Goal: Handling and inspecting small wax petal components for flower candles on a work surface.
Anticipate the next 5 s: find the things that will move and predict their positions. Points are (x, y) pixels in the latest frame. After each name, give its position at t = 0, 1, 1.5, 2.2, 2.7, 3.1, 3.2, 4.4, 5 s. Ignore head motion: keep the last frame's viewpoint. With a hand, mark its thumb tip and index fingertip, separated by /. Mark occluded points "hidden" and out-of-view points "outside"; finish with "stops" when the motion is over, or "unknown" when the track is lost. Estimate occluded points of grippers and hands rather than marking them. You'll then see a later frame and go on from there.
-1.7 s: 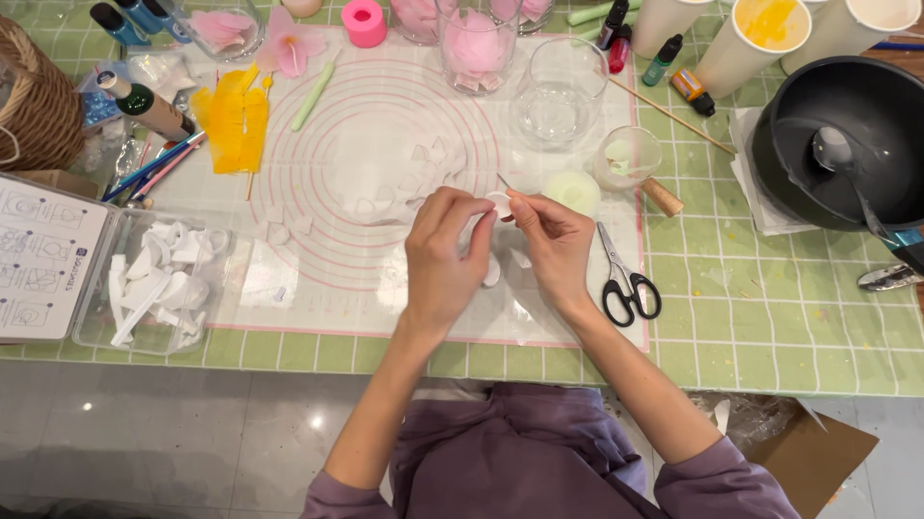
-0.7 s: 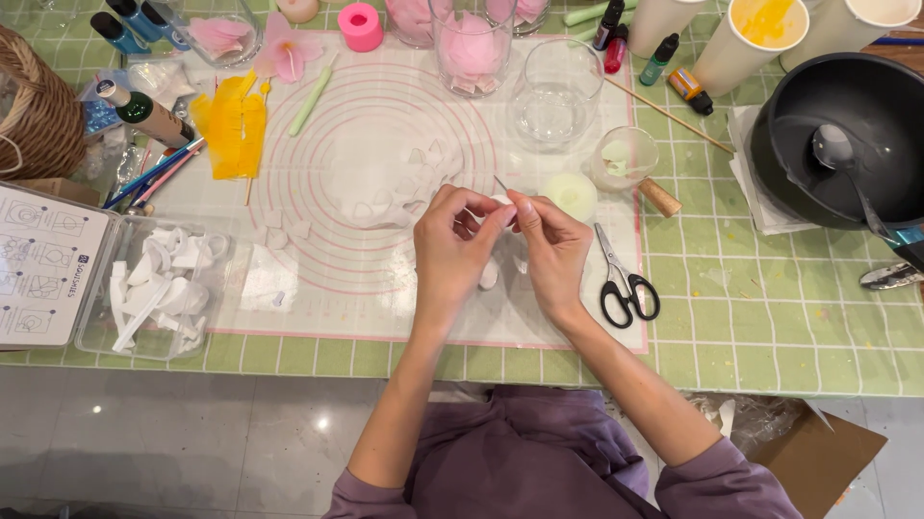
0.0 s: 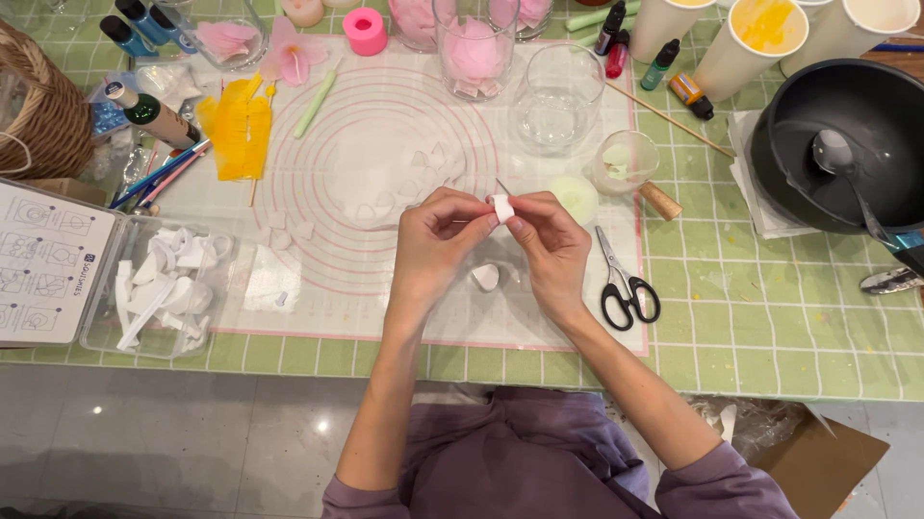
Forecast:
white petal mold half: (502, 208) (522, 222) (531, 230) (523, 233) (524, 233) (526, 232) (528, 231) (522, 237) (520, 226)
small translucent wax petal: (497, 206) (484, 218) (497, 214) (493, 215) (494, 214) (496, 212) (491, 215) (482, 214) (459, 222)
left hand: (491, 220)/(492, 213) (471, 227)/(476, 222) (488, 217)/(483, 216) (495, 220)/(486, 206) (486, 216)/(488, 206) (490, 215)/(490, 209) (482, 216)/(481, 201) (471, 213)/(466, 217) (445, 222)/(439, 224)
right hand: (511, 221)/(510, 203) (497, 235)/(497, 205) (505, 221)/(494, 214) (500, 230)/(486, 228) (498, 229)/(484, 228) (499, 228)/(486, 228) (500, 225)/(486, 224) (490, 232)/(492, 210) (489, 234)/(489, 213)

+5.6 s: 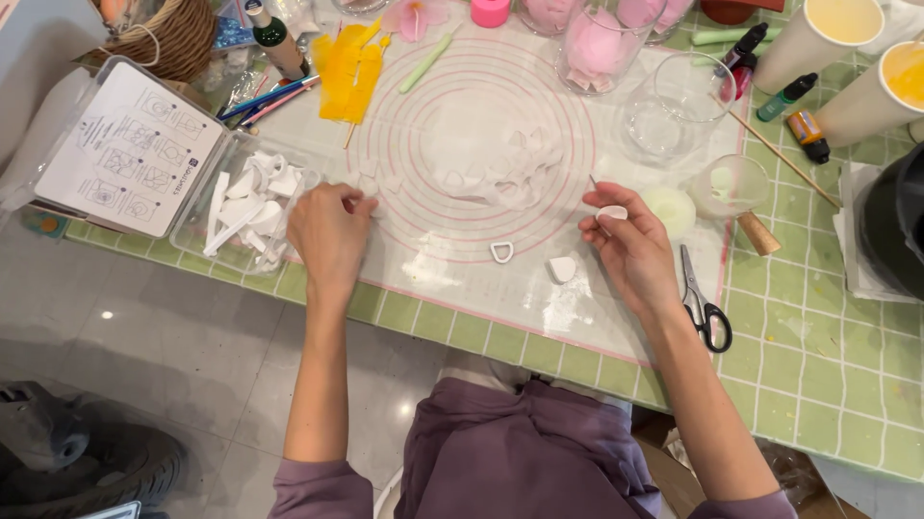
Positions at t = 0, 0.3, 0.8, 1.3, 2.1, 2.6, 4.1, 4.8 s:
white petal mold half: (612, 213) (602, 200) (586, 180) (571, 160) (572, 153) hidden hidden (573, 176)
translucent white wax sheet with cutouts: (508, 174) (508, 174) (506, 161) (503, 152) (518, 151) (521, 149) (534, 150) (545, 144)
small translucent wax petal: (370, 189) (369, 167) (369, 167) (369, 167) (369, 167) (369, 167) (369, 167) hidden
left hand: (372, 203)/(357, 197) (454, 206)/(460, 187) (474, 172)/(470, 163) (476, 193)/(489, 180) (481, 176)/(485, 173) (480, 177)/(483, 176) (471, 180)/(485, 173) (554, 151)/(554, 148)
right hand: (606, 219)/(600, 187) (571, 227)/(561, 203) (531, 178)/(535, 169) (539, 148)/(541, 148) (541, 139)/(545, 134) (587, 187)/(576, 171) (637, 279)/(644, 263) (595, 173)/(578, 155)

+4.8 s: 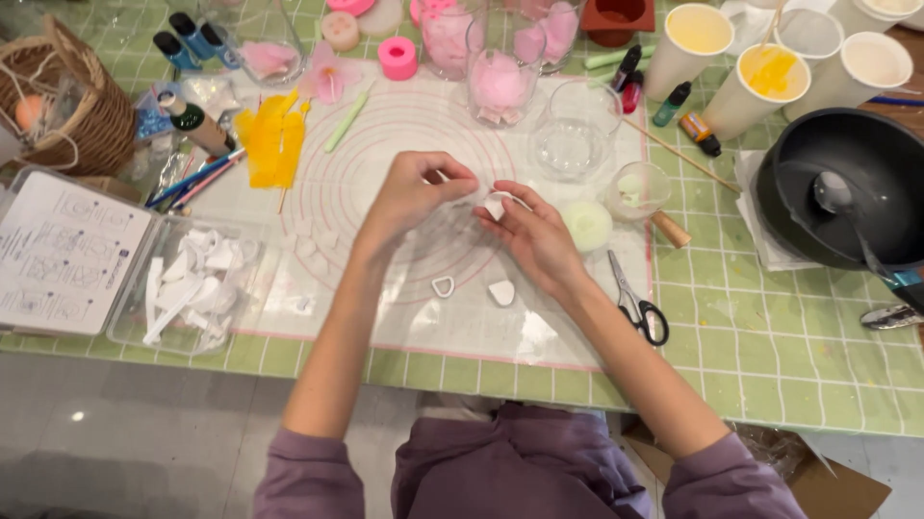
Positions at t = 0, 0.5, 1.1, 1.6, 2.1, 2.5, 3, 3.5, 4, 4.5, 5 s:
white petal mold half: (494, 206) (511, 195) (521, 192) (511, 203) (516, 199) (524, 193) (538, 190) (536, 189) (551, 186) (573, 184) (565, 187)
white petal mold half: (501, 293) (501, 293) (501, 293) (501, 293) (501, 293) (504, 240) (521, 178) (529, 187) (546, 183) (569, 176) (562, 189)
small translucent wax petal: (478, 190) (504, 190) (518, 191) (512, 200) (516, 198) (525, 192) hidden hidden hidden hidden hidden
left hand: (471, 186)/(470, 183) (503, 188)/(501, 187) (512, 191)/(508, 190) (503, 198)/(500, 194) (496, 288)/(507, 269) (506, 257)/(517, 225) (532, 195)/(519, 170) (537, 205)/(532, 176) (543, 200)/(547, 170) (579, 202)/(578, 125) (569, 198)/(572, 165)
right hand: (512, 201)/(495, 186) (528, 192)/(510, 175) (524, 197)/(514, 178) (520, 204)/(507, 185) (532, 198)/(515, 176) (538, 196)/(525, 170) (559, 189)/(536, 164) (561, 186)/(539, 162) (549, 194)/(549, 161) (573, 186)/(574, 155) (561, 189)/(558, 169)

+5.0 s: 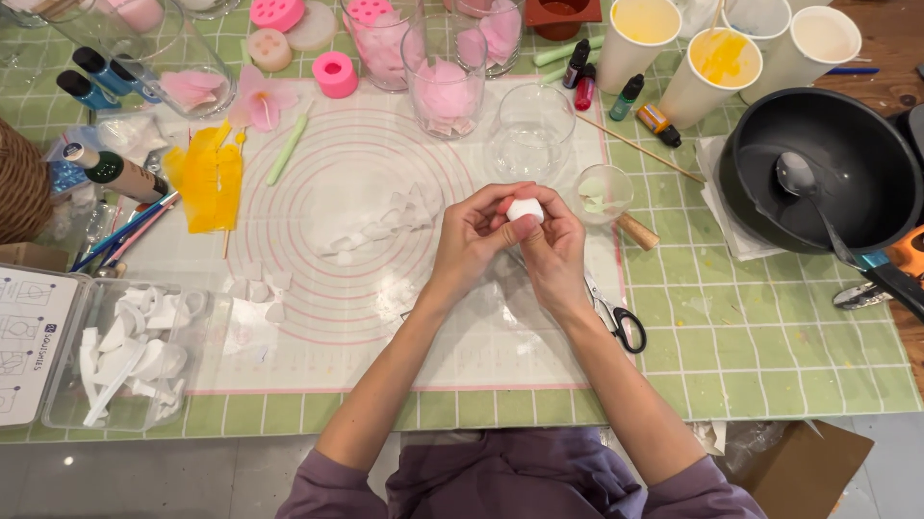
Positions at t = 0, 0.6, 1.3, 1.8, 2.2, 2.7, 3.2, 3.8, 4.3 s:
white petal mold half: (525, 213) (520, 216) (513, 216) (505, 220) (504, 225) (503, 226) (508, 213) (508, 216) (517, 206)
white petal mold half: (524, 208) (519, 211) (516, 203) (505, 205) (506, 216) (503, 217) (508, 201) (506, 203) (505, 211)
left hand: (530, 225)/(530, 188) (519, 220)/(523, 192) (519, 225)/(507, 171) (510, 228)/(511, 195) (510, 229)/(512, 215) (509, 230)/(509, 215) (510, 222)/(512, 192) (517, 229)/(508, 191) (508, 227)/(506, 198)
right hand: (521, 218)/(516, 195) (520, 217)/(511, 202) (533, 224)/(523, 169) (521, 241)/(522, 176) (517, 237)/(512, 195) (515, 237)/(507, 197) (518, 223)/(519, 178) (550, 206)/(501, 174) (526, 213)/(510, 189)

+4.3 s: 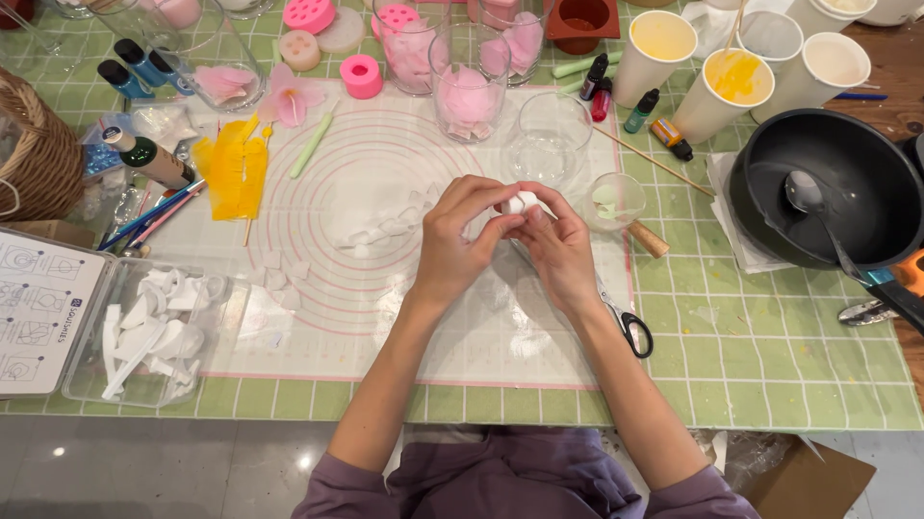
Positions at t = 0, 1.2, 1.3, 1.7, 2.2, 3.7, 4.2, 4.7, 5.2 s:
white petal mold half: (525, 200) (488, 224) (489, 224) (493, 228) (494, 229) hidden hidden (527, 254) (523, 256)
white petal mold half: (514, 205) (474, 295) stops
left hand: (516, 218)/(515, 190) (479, 223)/(480, 209) (477, 223)/(476, 207) (476, 219)/(475, 213) (479, 224)/(480, 215) (476, 253)/(488, 232) (474, 232)/(474, 230) stops
right hand: (534, 208)/(520, 185) (504, 227)/(492, 217) (504, 226)/(492, 219) (511, 225)/(487, 228) (509, 227)/(488, 228) (503, 229)/(484, 246) (489, 241)/(472, 249) (487, 239)/(480, 239) (486, 241)/(479, 230)

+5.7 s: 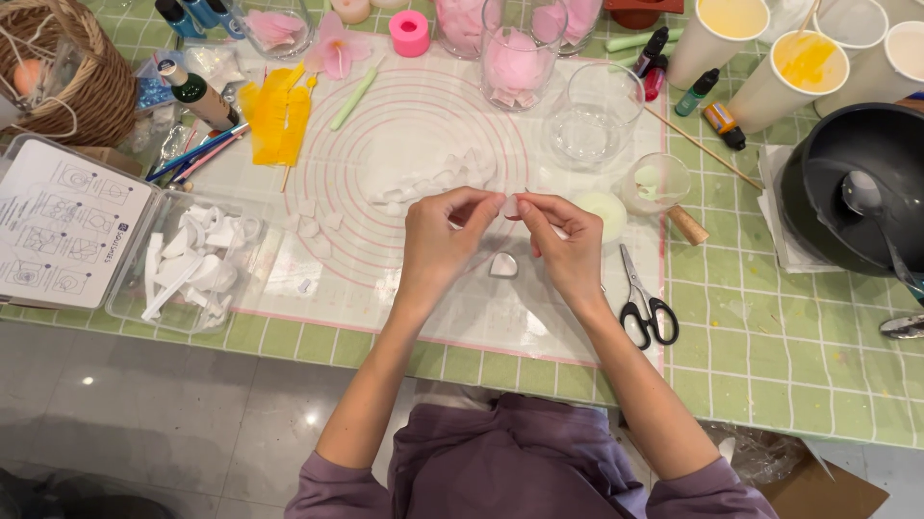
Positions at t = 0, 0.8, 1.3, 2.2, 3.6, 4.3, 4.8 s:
white petal mold half: (560, 234) (537, 254) (529, 262) hidden (550, 241) (491, 166) (508, 212)
small translucent wax petal: (510, 206) (489, 223) (480, 232) (298, 202) hidden hidden hidden
left hand: (498, 200)/(498, 201) (482, 218)/(484, 222) (475, 230)/(475, 229) (289, 201)/(275, 199) (291, 244)/(277, 229) (410, 186)/(396, 153) (463, 253)/(468, 237)
right hand: (525, 208)/(517, 198) (496, 234)/(499, 222) (491, 240)/(488, 232) (505, 253)/(501, 242) (512, 227)/(509, 206) (453, 176)/(466, 137) (476, 217)/(468, 198)

